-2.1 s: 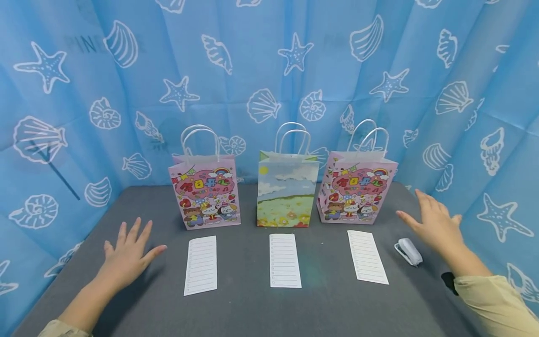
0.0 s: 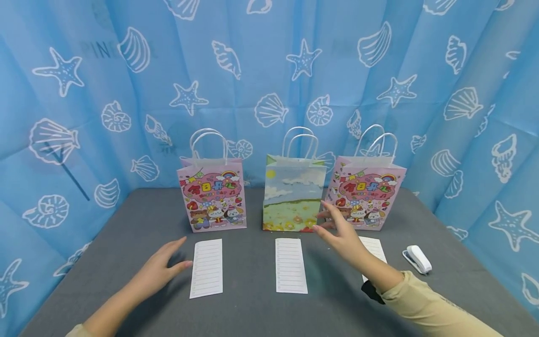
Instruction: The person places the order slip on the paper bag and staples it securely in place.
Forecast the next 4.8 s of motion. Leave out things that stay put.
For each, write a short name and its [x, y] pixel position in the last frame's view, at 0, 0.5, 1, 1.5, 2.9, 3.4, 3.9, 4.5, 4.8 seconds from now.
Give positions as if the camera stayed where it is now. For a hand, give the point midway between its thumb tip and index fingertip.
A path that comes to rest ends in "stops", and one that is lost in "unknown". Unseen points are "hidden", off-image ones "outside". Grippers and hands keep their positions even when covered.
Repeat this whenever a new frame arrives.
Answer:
right hand: [322, 214] [305, 217] [293, 222] [279, 229] [248, 246] [237, 247] [230, 247] [224, 251] [224, 250]

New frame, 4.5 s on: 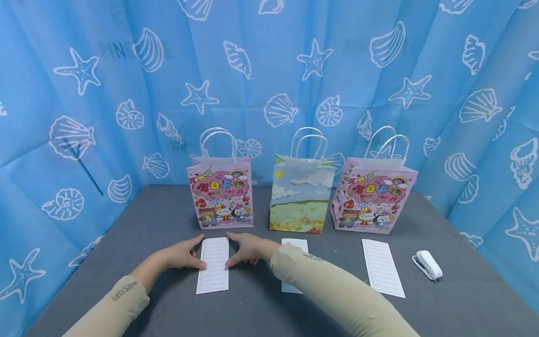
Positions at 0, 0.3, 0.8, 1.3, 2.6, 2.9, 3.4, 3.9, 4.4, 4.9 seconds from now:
white lined order slip: [213, 265] [213, 265] [214, 265] [214, 264] [221, 246] [220, 243] [222, 235] [222, 226] [222, 221] [219, 213]
left hand: [210, 251] [210, 251] [212, 251] [213, 251] [214, 227] [214, 226] [219, 221] [213, 206] [213, 198] [212, 190]
right hand: [230, 249] [231, 248] [231, 249] [229, 251] [237, 222] [239, 216] [240, 209] [239, 204] [239, 199] [240, 189]

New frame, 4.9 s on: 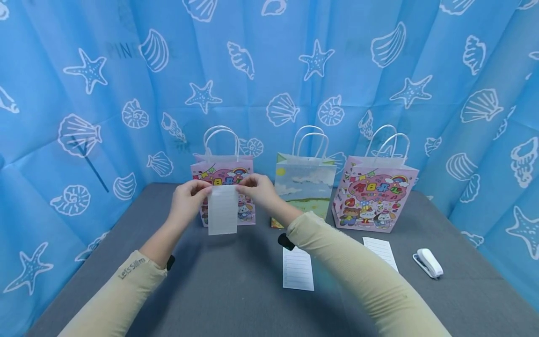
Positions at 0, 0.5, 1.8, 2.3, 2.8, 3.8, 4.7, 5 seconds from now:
white lined order slip: [222, 210] [225, 202] [225, 186] [225, 186] [227, 189] stops
left hand: [216, 187] [219, 180] [222, 162] [221, 164] [222, 165] [220, 169] stops
right hand: [243, 186] [241, 181] [238, 168] [247, 153] [240, 164] [240, 166] [241, 167] [243, 162]

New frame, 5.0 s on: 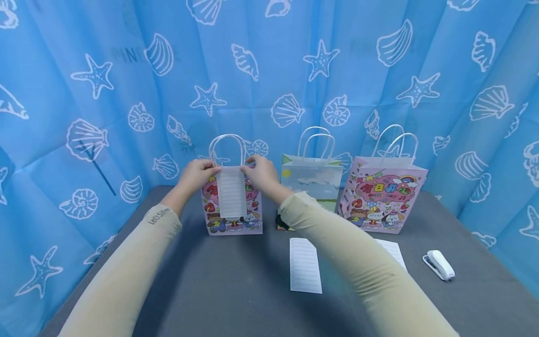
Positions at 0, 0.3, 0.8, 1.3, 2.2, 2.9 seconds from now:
right hand: [248, 164] [263, 157] [292, 156] [328, 154] [359, 159] [388, 175]

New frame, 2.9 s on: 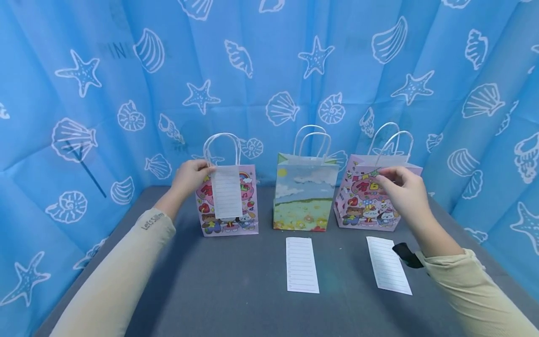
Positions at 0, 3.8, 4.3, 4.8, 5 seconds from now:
white stapler: hidden [431, 255] [426, 242] [411, 237] [404, 236]
right hand: [384, 173] [433, 248] [428, 236] unknown

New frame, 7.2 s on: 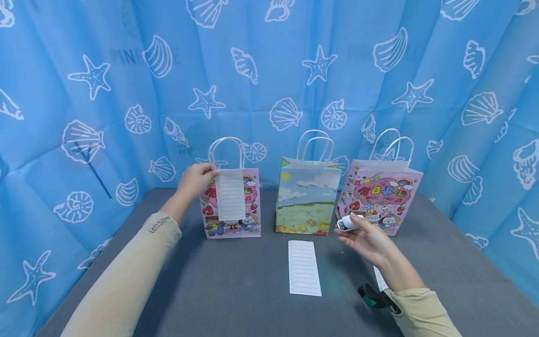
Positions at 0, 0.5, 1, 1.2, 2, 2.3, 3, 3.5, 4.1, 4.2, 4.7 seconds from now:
white stapler: [349, 223] [342, 219] [336, 217] [333, 215] [322, 211] [318, 210] [305, 203] [301, 200] [293, 196] [289, 193] [267, 175]
right hand: [353, 212] [344, 212] [338, 211] [335, 210] [323, 207] [318, 206] [306, 200] [302, 199] [296, 194] [291, 192] [267, 176]

